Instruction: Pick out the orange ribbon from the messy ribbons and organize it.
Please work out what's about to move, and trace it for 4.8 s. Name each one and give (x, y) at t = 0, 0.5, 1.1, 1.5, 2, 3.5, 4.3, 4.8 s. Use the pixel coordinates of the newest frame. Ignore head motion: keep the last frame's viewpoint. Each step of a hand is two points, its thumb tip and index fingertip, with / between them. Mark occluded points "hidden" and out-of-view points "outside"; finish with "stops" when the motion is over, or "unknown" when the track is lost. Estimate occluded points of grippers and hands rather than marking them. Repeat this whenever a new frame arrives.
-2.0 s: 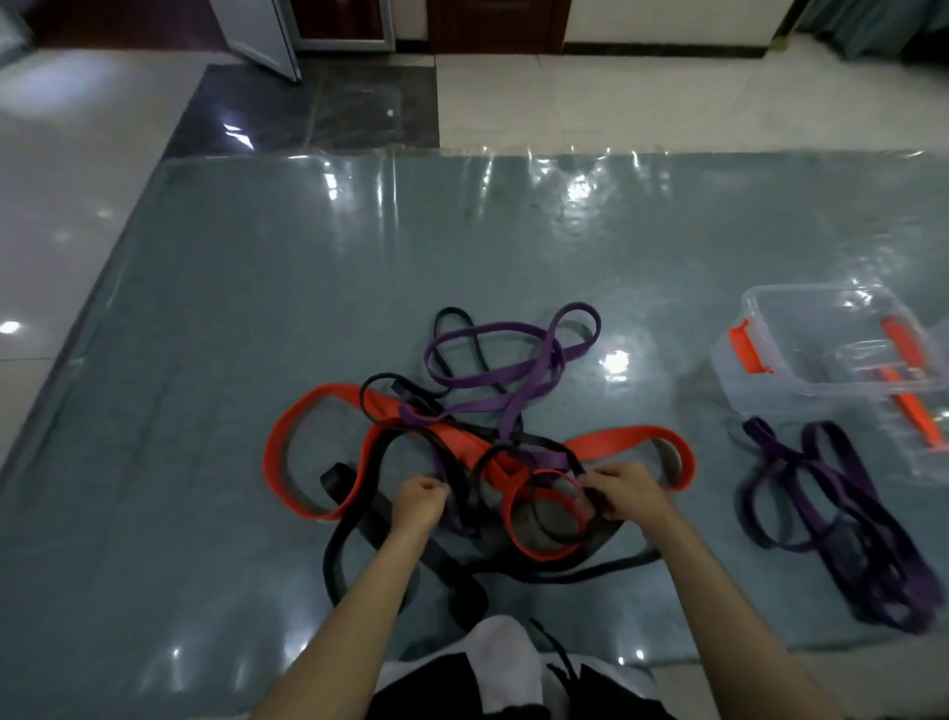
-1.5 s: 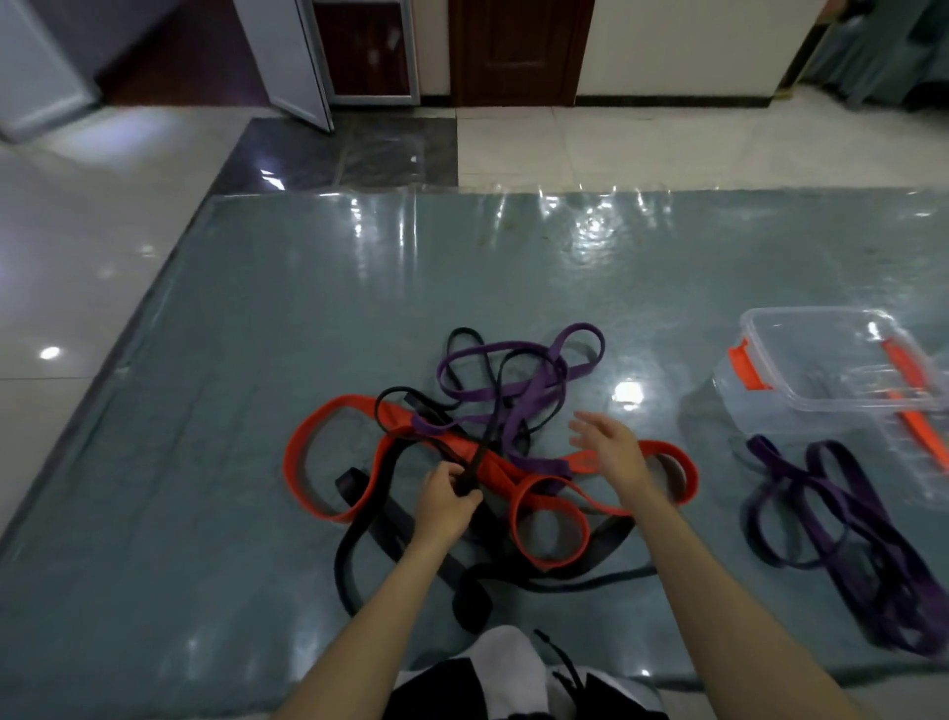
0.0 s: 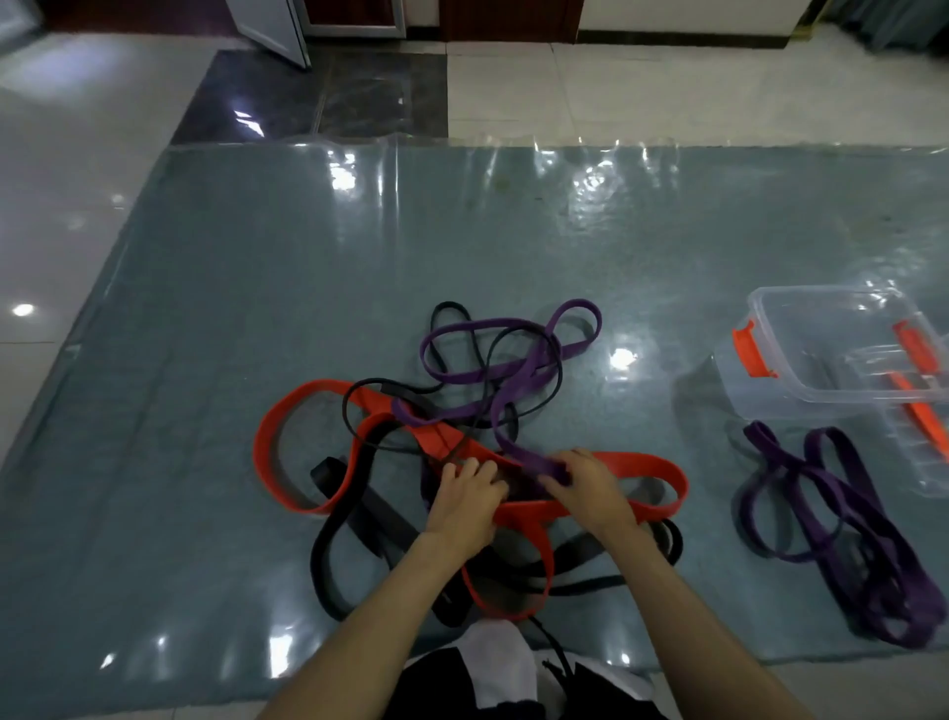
orange ribbon: (504, 508) (475, 466) (446, 453) (445, 429) (438, 415) (475, 479) (448, 504) (448, 504)
left hand: (488, 521)/(497, 492) (466, 469)/(460, 459) (425, 443)/(410, 442) (416, 412)/(405, 409) (379, 390)/(366, 387) (473, 457)/(430, 466) (452, 453)/(444, 455) (429, 472)/(389, 443)
right hand: (545, 477)/(548, 461) (599, 489)/(604, 490) (613, 467)/(616, 471) (561, 511)/(562, 484) (611, 477)/(618, 450) (553, 447)/(550, 446) (524, 467)/(519, 462) (544, 472)/(542, 472)

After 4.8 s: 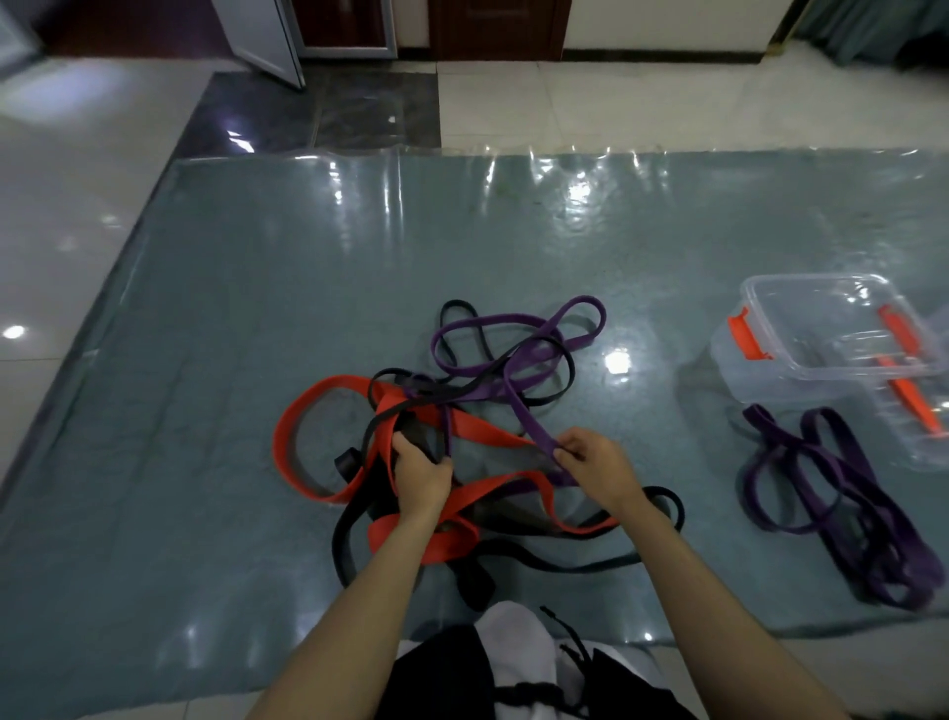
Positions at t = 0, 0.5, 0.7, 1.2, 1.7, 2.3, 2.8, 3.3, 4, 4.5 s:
orange ribbon: (467, 493) (467, 493) (467, 493) (467, 493) (509, 476) (489, 440) (508, 432) (466, 434) (470, 414) (482, 419)
thin black ribbon: (472, 383) (472, 383) (472, 383) (472, 383) (472, 383) (472, 383) (472, 383) (457, 369) (436, 400) (458, 396)
purple ribbon: (522, 368) (520, 364) (518, 364) (518, 364) (524, 368) (531, 345) (543, 351) stops
left hand: (445, 459)/(406, 433) (436, 450)/(417, 438) (426, 464)/(446, 446) (475, 469)/(467, 471) (510, 493)/(510, 414) (520, 482)/(513, 439) (508, 449)/(515, 429) (387, 442)/(398, 417) (382, 440)/(360, 386) (417, 408)/(411, 416)
right hand: (557, 454)/(555, 454) (545, 466)/(542, 461) (533, 465)/(529, 460) (543, 441)/(535, 435) (509, 454)/(507, 444) (561, 360)/(565, 337) (538, 448)/(536, 420) (527, 461)/(526, 452) (582, 378)/(588, 368) (577, 419)/(573, 400)

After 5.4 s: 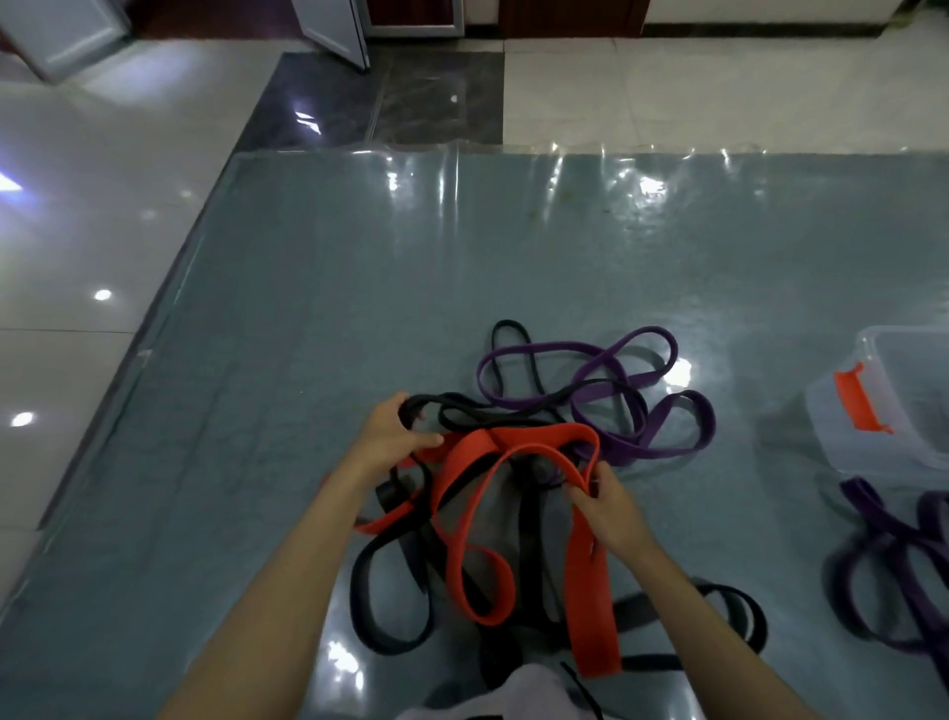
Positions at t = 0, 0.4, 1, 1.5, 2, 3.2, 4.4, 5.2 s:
orange ribbon: (497, 442) (492, 440) (488, 431) (494, 426) (552, 475) (569, 492) (568, 530) (926, 670)
thin black ribbon: (489, 408) (469, 396) stops
left hand: (439, 446)/(425, 423) (402, 412)/(392, 362) (330, 516)/(332, 489) (296, 464)/(287, 452) (482, 576)/(481, 552) (522, 470)/(498, 450) (562, 511)/(563, 475) outside
right hand: (568, 491)/(582, 490) (573, 499)/(586, 489) (593, 492)/(590, 516) (654, 468)/(613, 486) (634, 524)/(622, 538) (626, 533)/(632, 504) (594, 512)/(590, 487) outside

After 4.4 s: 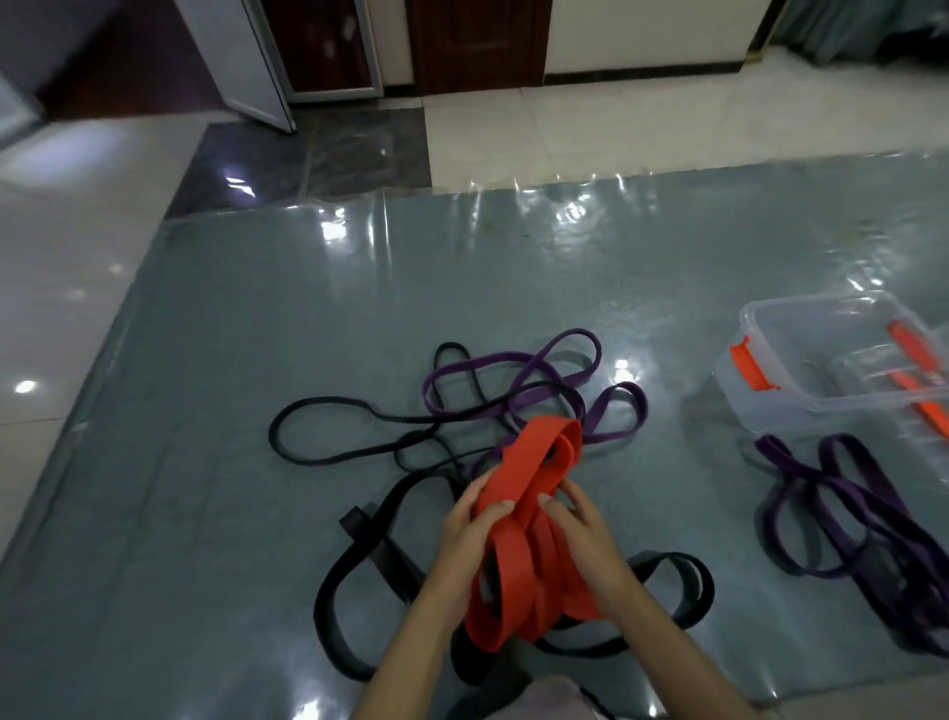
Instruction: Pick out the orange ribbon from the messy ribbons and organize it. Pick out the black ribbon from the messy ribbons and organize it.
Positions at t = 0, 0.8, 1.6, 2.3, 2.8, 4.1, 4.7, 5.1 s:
orange ribbon: (531, 531) (851, 592) outside outside outside outside outside hidden
left hand: (509, 503)/(506, 470) outside outside outside outside outside outside outside
right hand: (538, 499)/(533, 478) outside outside outside outside outside outside outside

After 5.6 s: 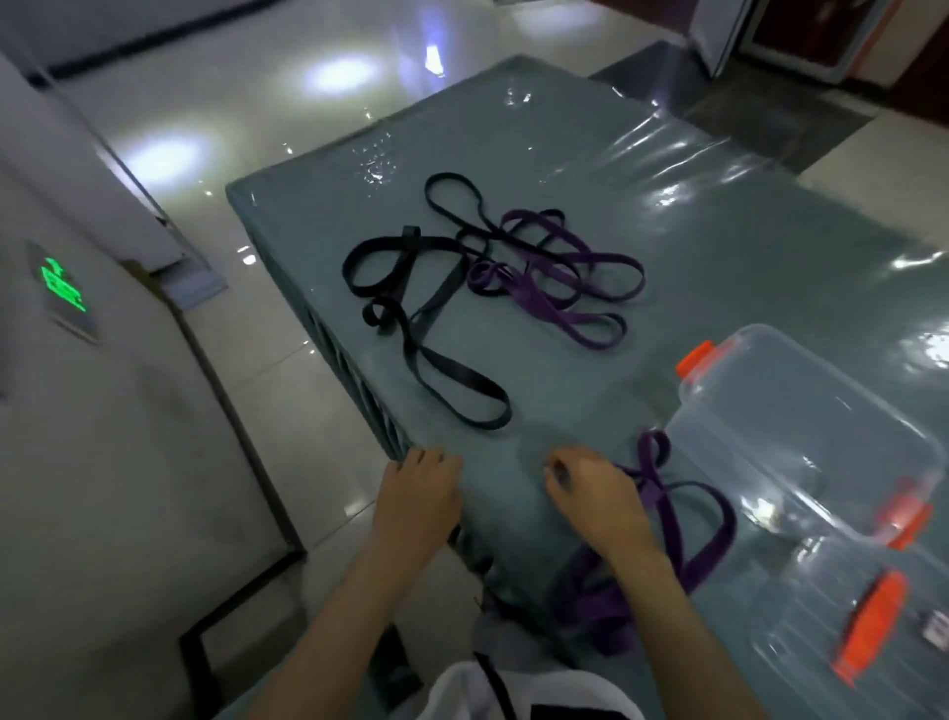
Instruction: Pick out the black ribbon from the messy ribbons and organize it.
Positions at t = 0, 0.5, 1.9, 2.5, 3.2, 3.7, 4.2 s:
wide black ribbon: (412, 319) (412, 319) (407, 277) (405, 284) (404, 293) (405, 302) (410, 300)
left hand: (441, 478)/(450, 469) (408, 365)/(426, 348) (396, 262)/(414, 248) (398, 271)/(407, 250) (412, 270)/(412, 262) (420, 279)/(419, 271) (414, 278)/(414, 261)
right hand: (549, 468)/(556, 473) (483, 414)/(497, 378) (441, 319)/(446, 314) (445, 311)/(452, 305) (415, 333)/(456, 310) (418, 341)/(466, 313) (441, 347)/(446, 307)

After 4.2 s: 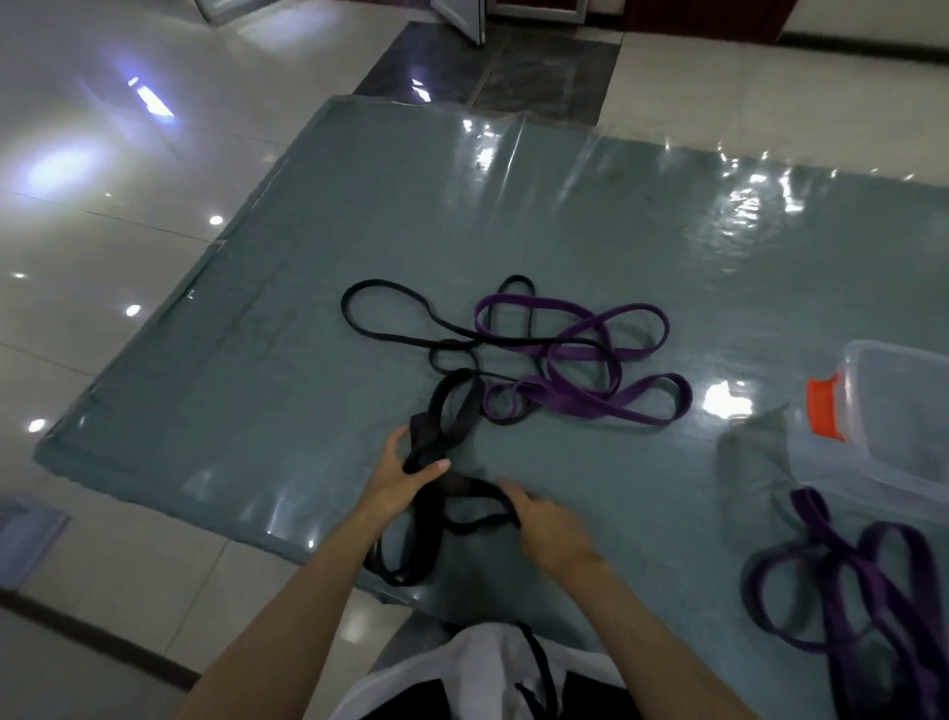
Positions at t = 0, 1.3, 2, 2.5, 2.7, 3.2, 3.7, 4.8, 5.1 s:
wide black ribbon: (442, 482) (811, 645) outside outside outside outside outside outside outside
left hand: (448, 465)/(418, 432) (856, 664)/(835, 558) outside outside outside outside outside (569, 453)/(574, 422) (551, 398)/(554, 371)
right hand: (530, 527)/(500, 472) (873, 665)/(863, 639) outside outside outside outside outside (688, 497)/(680, 486) (652, 457)/(648, 445)

